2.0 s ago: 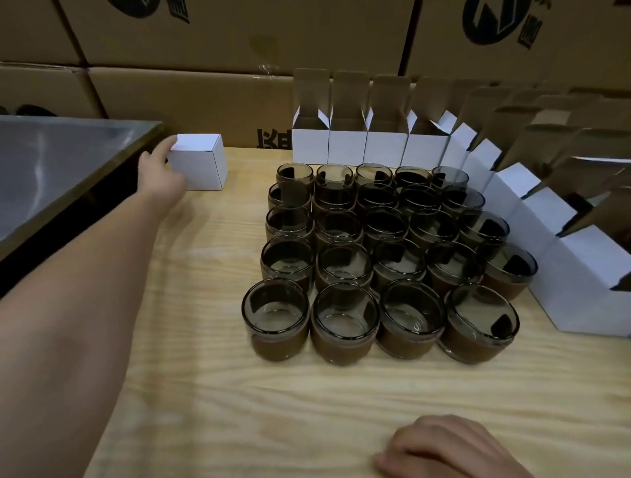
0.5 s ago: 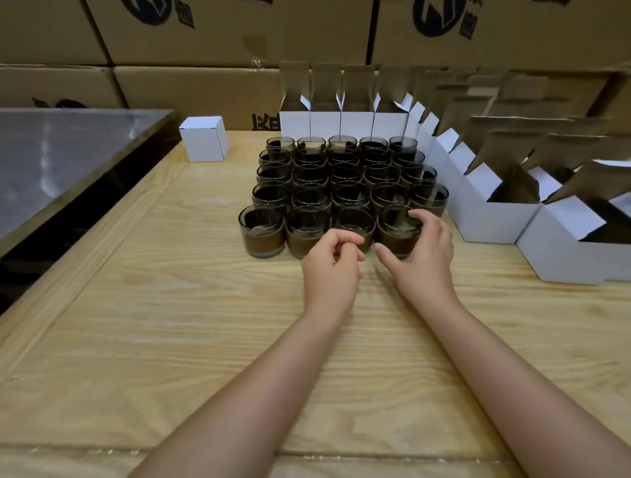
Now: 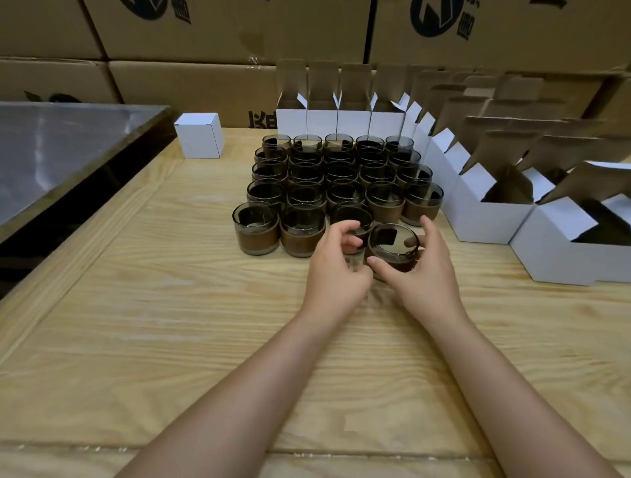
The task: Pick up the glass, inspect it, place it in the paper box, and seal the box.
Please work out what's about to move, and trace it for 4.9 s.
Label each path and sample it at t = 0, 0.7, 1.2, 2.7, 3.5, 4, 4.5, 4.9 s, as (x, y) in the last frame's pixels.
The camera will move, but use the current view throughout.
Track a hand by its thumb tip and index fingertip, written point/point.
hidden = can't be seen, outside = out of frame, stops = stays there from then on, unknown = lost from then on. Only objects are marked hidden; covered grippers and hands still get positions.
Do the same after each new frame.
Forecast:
smoked glass with brown sleeve: (392, 250) (385, 243) (385, 248) (386, 242) (398, 253) (397, 246) (388, 232) (387, 230)
left hand: (366, 264)/(362, 223) (381, 271)/(375, 223) (377, 269)/(373, 226) (394, 277)/(372, 226) (393, 280)/(385, 231) (411, 282)/(385, 225) (407, 272)/(376, 225) (408, 262)/(380, 222)
right hand: (369, 259)/(414, 215) (360, 265)/(395, 216) (356, 268)/(391, 220) (383, 273)/(386, 214) (391, 231)/(409, 227) (420, 224)/(399, 210) (405, 242)/(398, 195) (401, 248)/(399, 196)

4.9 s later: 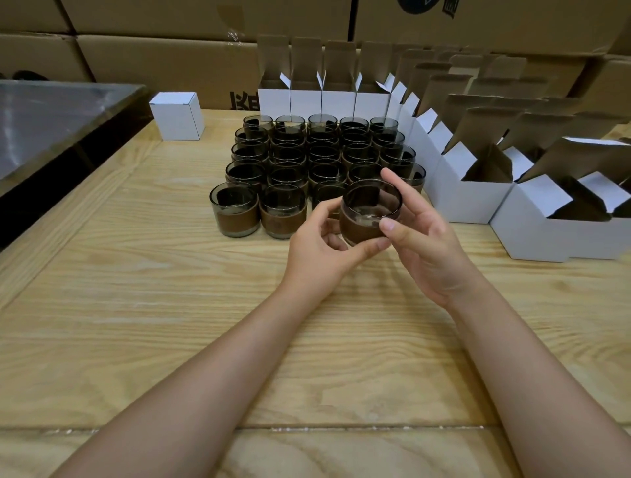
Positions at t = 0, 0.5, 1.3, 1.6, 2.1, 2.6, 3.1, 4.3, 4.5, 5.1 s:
smoked glass with brown sleeve: (370, 212) (384, 209) (370, 232) (374, 237) (361, 223) (354, 219) (363, 225) (367, 228) (367, 227) (365, 223)
left hand: (387, 239)/(360, 201) (398, 256)/(357, 173) (384, 255)/(366, 193) (382, 263)/(370, 201) (382, 248)/(362, 193) (378, 241)/(356, 191) (385, 249)/(358, 193) (386, 257)/(371, 194) (387, 256)/(369, 192) (387, 250)/(358, 183)
right hand: (379, 225)/(379, 173) (413, 179)/(372, 199) (380, 189)/(363, 213) (350, 214)/(362, 218) (344, 250)/(356, 215) (382, 218)/(358, 209) (381, 191)/(363, 217) (390, 190)/(382, 216) (401, 188)/(375, 205) (408, 186)/(340, 207)

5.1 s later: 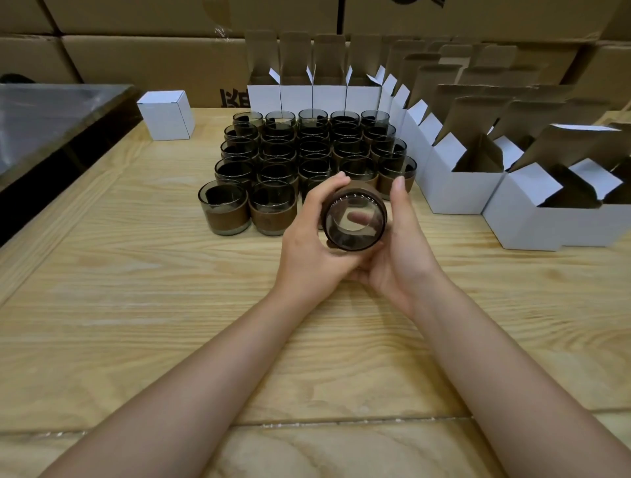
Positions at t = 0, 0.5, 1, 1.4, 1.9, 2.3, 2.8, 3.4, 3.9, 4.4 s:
left hand: (377, 244)/(345, 177) (382, 245)/(334, 169) (367, 237)/(338, 174) (378, 247)/(329, 170) (377, 238)/(338, 167) (369, 237)/(333, 163) (376, 241)/(343, 174) (362, 235)/(336, 167) (371, 235)/(336, 172) (354, 230)/(338, 171)
right hand: (396, 179)/(328, 202) (366, 188)/(336, 198) (370, 190)/(342, 202) (385, 185)/(339, 195) (386, 185)/(338, 196) (363, 198)/(356, 206) (383, 197)/(345, 204) (349, 206)/(377, 199) (368, 200)/(346, 201) (334, 210)/(376, 195)

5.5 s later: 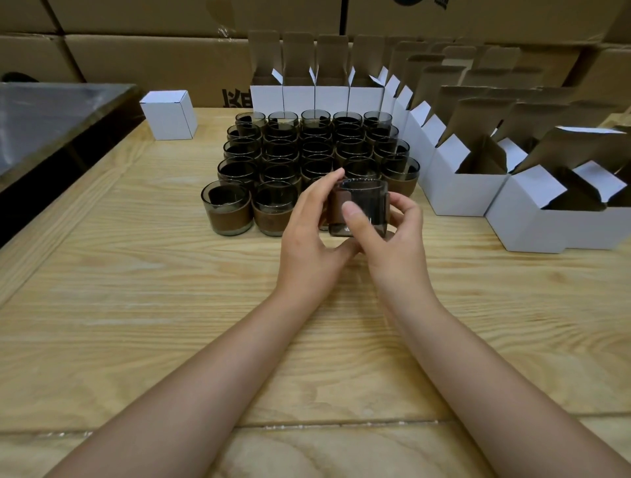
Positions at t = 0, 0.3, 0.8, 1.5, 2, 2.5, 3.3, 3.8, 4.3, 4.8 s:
smoked glass with brown sleeve: (358, 208) (362, 206) (363, 208) (364, 209) (365, 208) (365, 214) (363, 220) (368, 221) (365, 219) (356, 224)
left hand: (361, 230)/(338, 169) (366, 234)/(331, 159) (374, 240)/(343, 169) (371, 238)/(334, 167) (370, 238)/(342, 172) (385, 245)/(352, 173) (376, 250)/(344, 190) (379, 251)/(352, 189) (391, 258)/(347, 195) (385, 250)/(337, 199)
right hand: (343, 204)/(379, 190) (356, 200)/(370, 195) (382, 197)/(353, 197) (375, 192)/(356, 198) (386, 191)/(349, 194) (391, 185)/(355, 193) (381, 194)/(353, 186) (388, 193)/(355, 190) (391, 189)/(354, 187) (376, 197)/(351, 179)

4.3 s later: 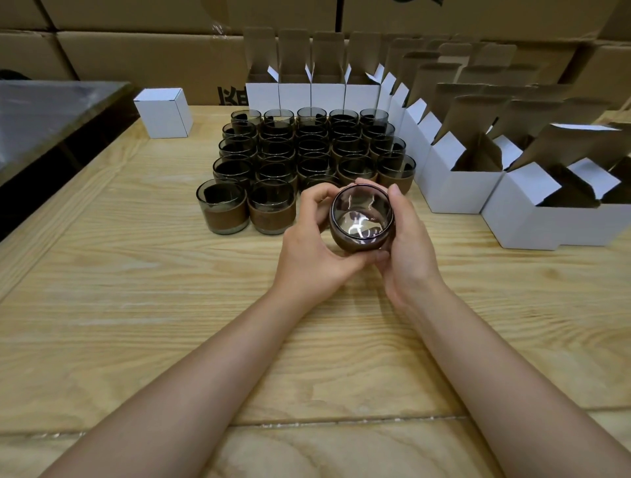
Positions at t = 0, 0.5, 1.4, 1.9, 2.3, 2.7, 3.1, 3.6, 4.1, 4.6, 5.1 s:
smoked glass with brown sleeve: (361, 217) (351, 222) (361, 215) (356, 221) (344, 213) (355, 234) (352, 241) (338, 236) hidden hidden hidden
small white paper box: (534, 202) (534, 202) (534, 202) (534, 202) (534, 202) (534, 202) (534, 202) (535, 203) (442, 226) (404, 231) (423, 235)
left hand: (387, 256)/(343, 193) (381, 248)/(333, 197) (385, 252)/(349, 186) (360, 247)/(344, 188) (369, 245)/(332, 185) (378, 258)/(344, 192) (375, 264)/(345, 208) (353, 249)/(318, 195) (371, 256)/(377, 203) (389, 252)/(409, 207) (386, 246)/(364, 219)
right hand: (386, 187)/(350, 185) (372, 194)/(346, 177) (379, 183)/(352, 193) (374, 196)/(351, 187) (370, 192)/(350, 174) (380, 201)/(351, 218) (377, 207)/(367, 232) (520, 187)/(555, 171) (412, 218)/(420, 202) (428, 202)/(423, 180) (462, 217)/(464, 161)

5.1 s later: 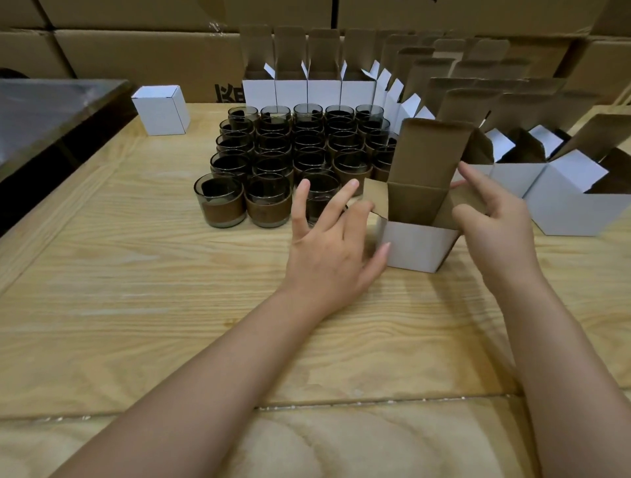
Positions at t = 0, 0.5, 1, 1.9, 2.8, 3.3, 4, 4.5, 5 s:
smoked glass with brown sleeve: hidden (322, 228) (322, 228) (314, 164) (380, 198) (380, 203) hidden hidden hidden
small white paper box: (416, 225) (424, 230) (423, 230) (401, 224) (383, 214) (381, 214) (380, 212) stops
left hand: (379, 236)/(359, 211) (399, 255)/(406, 213) (399, 267)/(416, 216) (363, 238)/(384, 217) (362, 229)/(364, 209) (362, 218)/(344, 181) (363, 219)/(364, 195) (354, 216)/(348, 179) (355, 216)/(363, 202)
right hand: (453, 207)/(455, 152) (474, 202)/(464, 153) (474, 154)/(467, 117) (291, 142)/(299, 129) (351, 191)/(378, 173) (439, 137)/(425, 131) (391, 187)/(408, 154) (389, 189)/(389, 184) (392, 205)/(388, 205)

